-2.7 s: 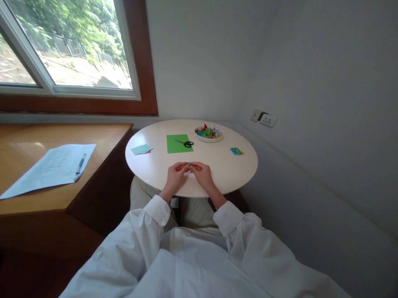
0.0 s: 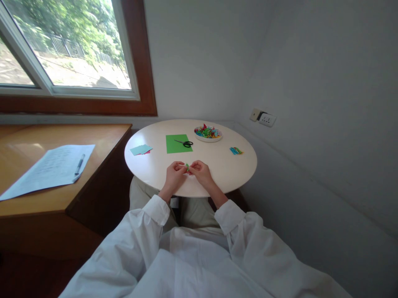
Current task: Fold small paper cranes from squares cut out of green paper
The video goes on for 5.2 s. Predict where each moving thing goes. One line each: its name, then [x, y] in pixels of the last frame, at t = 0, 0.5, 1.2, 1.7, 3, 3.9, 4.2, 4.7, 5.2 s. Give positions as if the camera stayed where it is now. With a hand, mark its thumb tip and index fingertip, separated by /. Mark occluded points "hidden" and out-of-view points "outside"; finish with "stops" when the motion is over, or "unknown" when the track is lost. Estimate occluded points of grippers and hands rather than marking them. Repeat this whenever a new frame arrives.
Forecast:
right hand: [187, 168]/[192, 167] [187, 168]/[191, 168] [186, 168]/[193, 168] [186, 168]/[188, 167] [189, 165]/[190, 164] [188, 166]/[191, 165] [187, 167]/[190, 165] [189, 166]/[189, 164] [188, 168]/[186, 162]

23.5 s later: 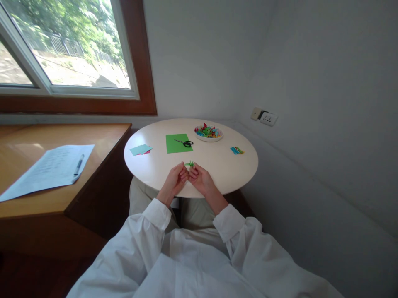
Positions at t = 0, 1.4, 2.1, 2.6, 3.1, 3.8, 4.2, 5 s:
small green paper crane: [190, 165] hidden hidden [217, 144] stops
black-handled scissors: [185, 143] [185, 143] [185, 143] [187, 144] [201, 145] [200, 141] stops
green paper sheet: [179, 143] [179, 143] [179, 143] [180, 144] [179, 153] [188, 165] stops
left hand: [186, 161]/[181, 171] [179, 164]/[175, 174] [187, 153]/[186, 153] [189, 158]/[187, 153] [178, 170]/[178, 165] [171, 186]/[178, 175] [174, 182]/[180, 165] [176, 180]/[178, 166]

